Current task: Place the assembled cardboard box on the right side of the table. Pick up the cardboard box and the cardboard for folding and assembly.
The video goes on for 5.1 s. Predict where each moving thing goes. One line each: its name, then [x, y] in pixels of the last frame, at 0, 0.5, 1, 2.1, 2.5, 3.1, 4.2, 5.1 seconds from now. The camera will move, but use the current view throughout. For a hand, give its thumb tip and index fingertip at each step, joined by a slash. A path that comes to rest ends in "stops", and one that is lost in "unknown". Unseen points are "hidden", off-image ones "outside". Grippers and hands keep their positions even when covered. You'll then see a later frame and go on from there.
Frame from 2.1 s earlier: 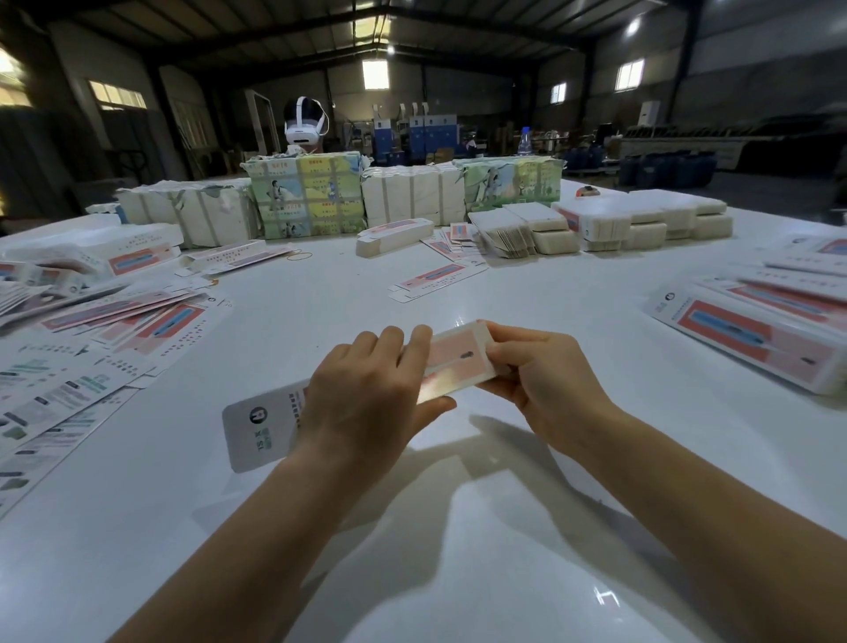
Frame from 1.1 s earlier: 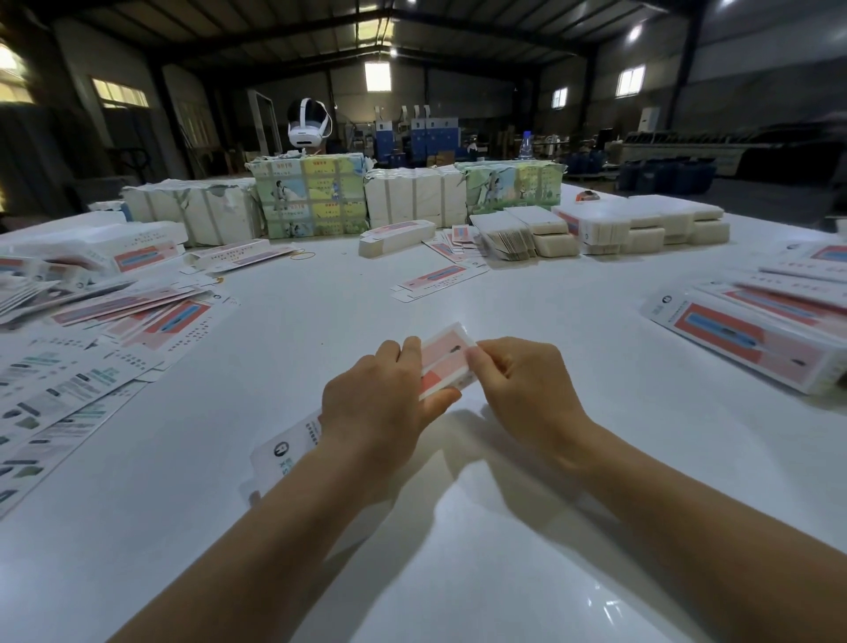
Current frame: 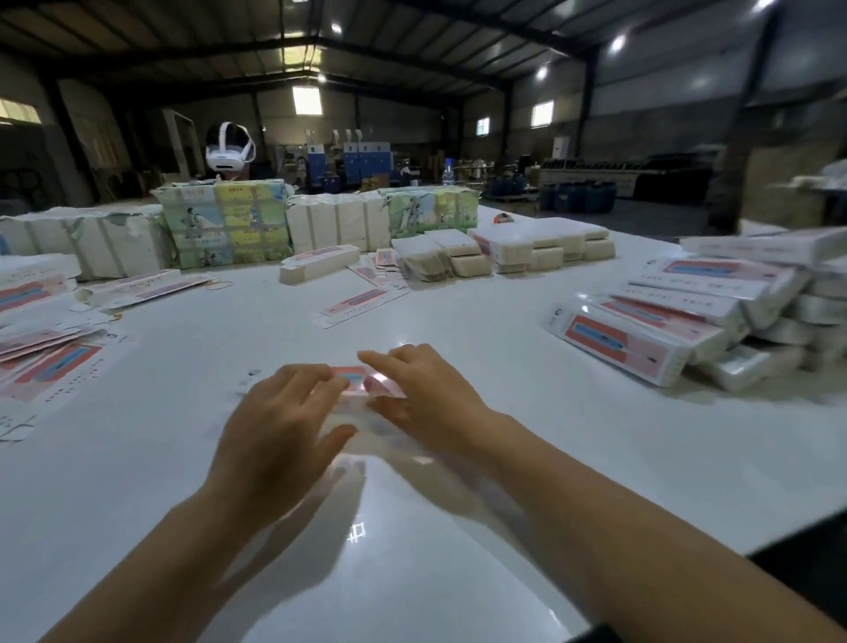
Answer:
white and pink toothbrush box: hidden hidden hidden outside [41, 438] [310, 413] [311, 419] [284, 431]

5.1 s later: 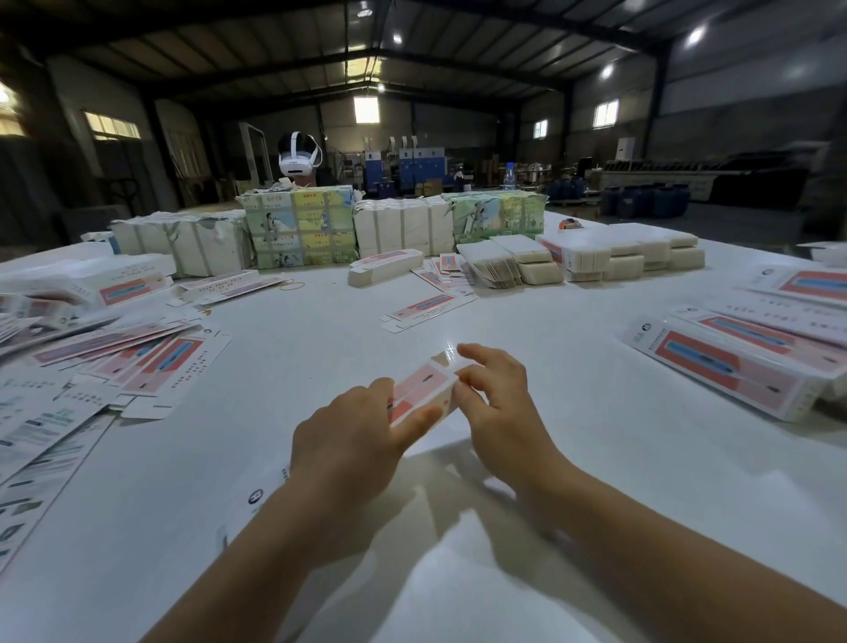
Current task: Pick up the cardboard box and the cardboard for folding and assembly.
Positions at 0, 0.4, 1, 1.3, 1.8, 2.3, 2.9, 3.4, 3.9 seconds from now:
left hand: [433, 402]/[398, 401] [437, 407]/[402, 401] [435, 404]/[394, 396] [458, 427]/[417, 387] [448, 418]/[405, 359] [454, 419]/[404, 357] [440, 440]/[394, 378] [448, 451]/[393, 395] [455, 412]/[402, 354]
right hand: [459, 379]/[435, 389] [456, 380]/[455, 333] [458, 368]/[476, 318] [453, 391]/[451, 395] [452, 359]/[432, 380] [466, 372]/[439, 374] [478, 373]/[441, 391] [466, 376]/[450, 400] [455, 370]/[434, 395]

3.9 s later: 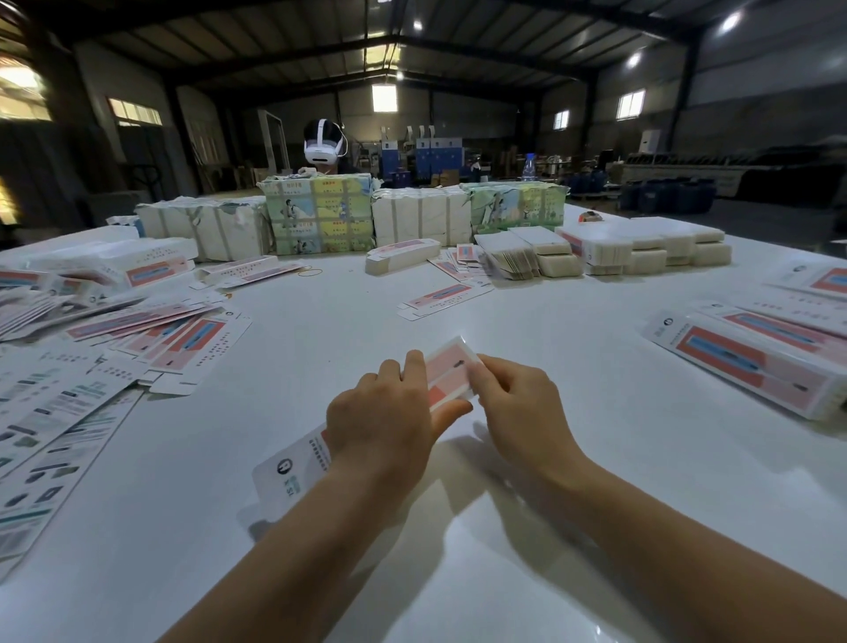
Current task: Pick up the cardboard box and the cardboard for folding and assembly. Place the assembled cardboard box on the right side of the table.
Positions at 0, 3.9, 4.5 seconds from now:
white and pink toothbrush box: [371, 422] hidden [764, 316]

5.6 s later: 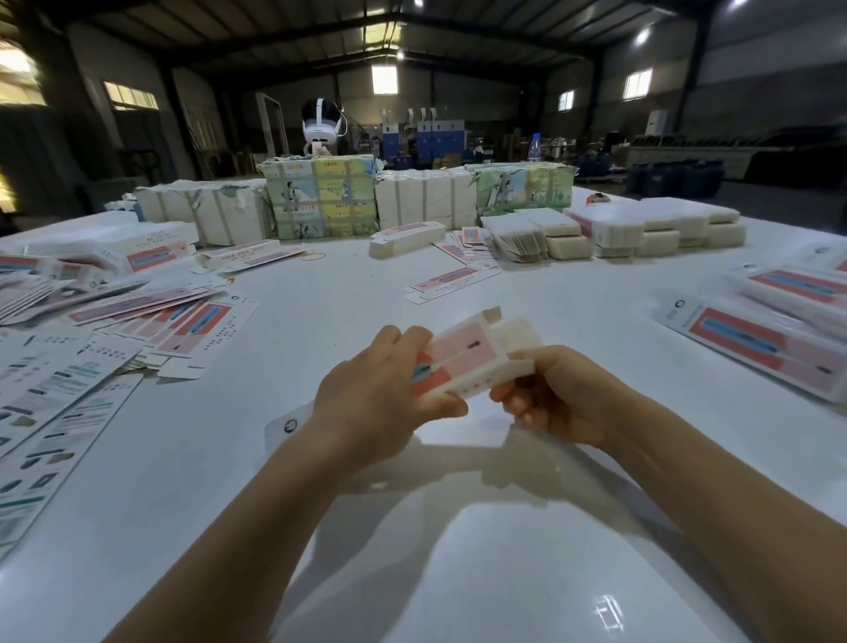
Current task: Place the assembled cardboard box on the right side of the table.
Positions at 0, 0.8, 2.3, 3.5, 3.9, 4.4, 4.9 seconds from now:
white and pink toothbrush box: [404, 382] [395, 389] [390, 408] [380, 368] [384, 370] [381, 381] [381, 388]
left hand: [466, 392]/[435, 338] [458, 377]/[430, 343] [487, 392]/[440, 327] [439, 395]/[418, 328] [439, 399]/[419, 325] [448, 395]/[418, 328] [463, 378]/[414, 327]
right hand: [496, 361]/[480, 377] [496, 350]/[479, 331] [496, 346]/[486, 307] [490, 324]/[468, 309] [501, 338]/[479, 303] [498, 345]/[482, 304] [485, 335]/[490, 308]

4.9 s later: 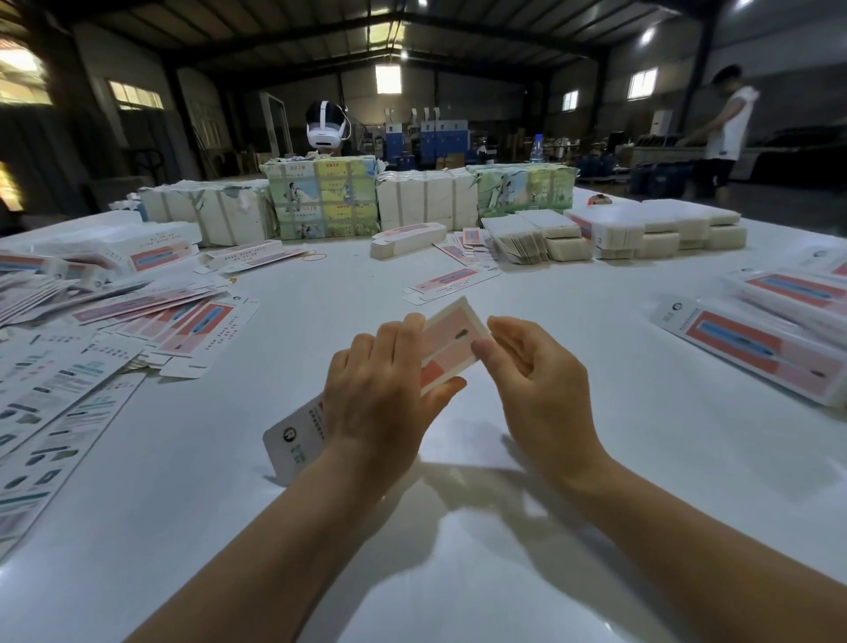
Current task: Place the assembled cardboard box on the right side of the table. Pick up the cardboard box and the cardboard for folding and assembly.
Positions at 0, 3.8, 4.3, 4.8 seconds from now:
white and pink toothbrush box: hidden hidden [396, 379] [397, 399]

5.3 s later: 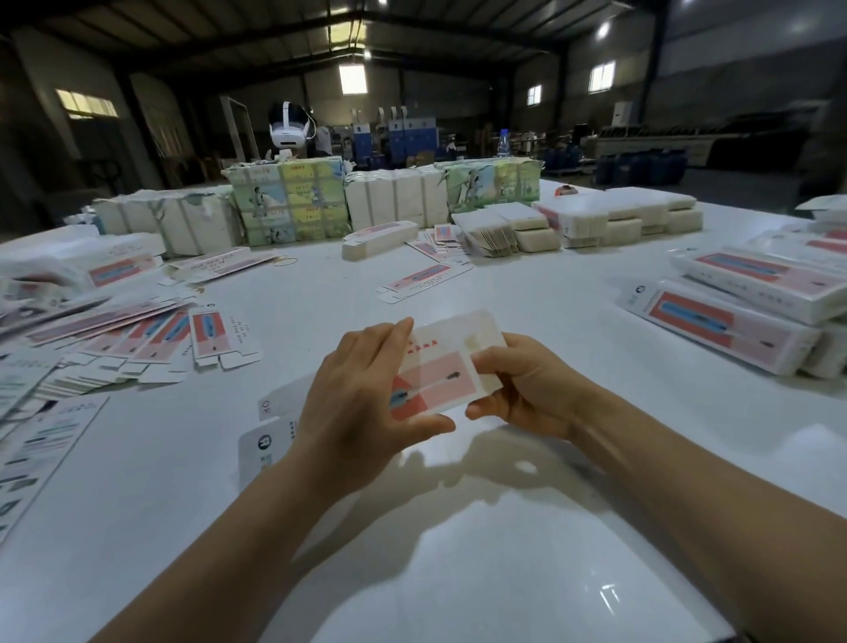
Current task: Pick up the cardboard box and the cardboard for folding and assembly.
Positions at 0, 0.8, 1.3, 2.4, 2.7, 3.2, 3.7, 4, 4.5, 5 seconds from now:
white and pink toothbrush box: [376, 402] [365, 404] [344, 387] [354, 388] [362, 397] [346, 404] [347, 387] [350, 380] [348, 378] [348, 387]
left hand: [453, 414]/[405, 320] [441, 428]/[409, 352] [421, 365]/[375, 320] [440, 369]/[387, 319] [452, 383]/[396, 324] [439, 392]/[385, 345] [430, 388]/[385, 331] [431, 383]/[384, 323] [433, 369]/[384, 317] [433, 375]/[381, 327]
right hand: [456, 364]/[434, 351] [461, 389]/[440, 387] [478, 326]/[475, 305] [450, 334]/[476, 260] [459, 335]/[454, 318] [448, 326]/[418, 333] [450, 330]/[425, 325] [461, 320]/[428, 300] [457, 344]/[447, 292] [447, 348]/[450, 287]

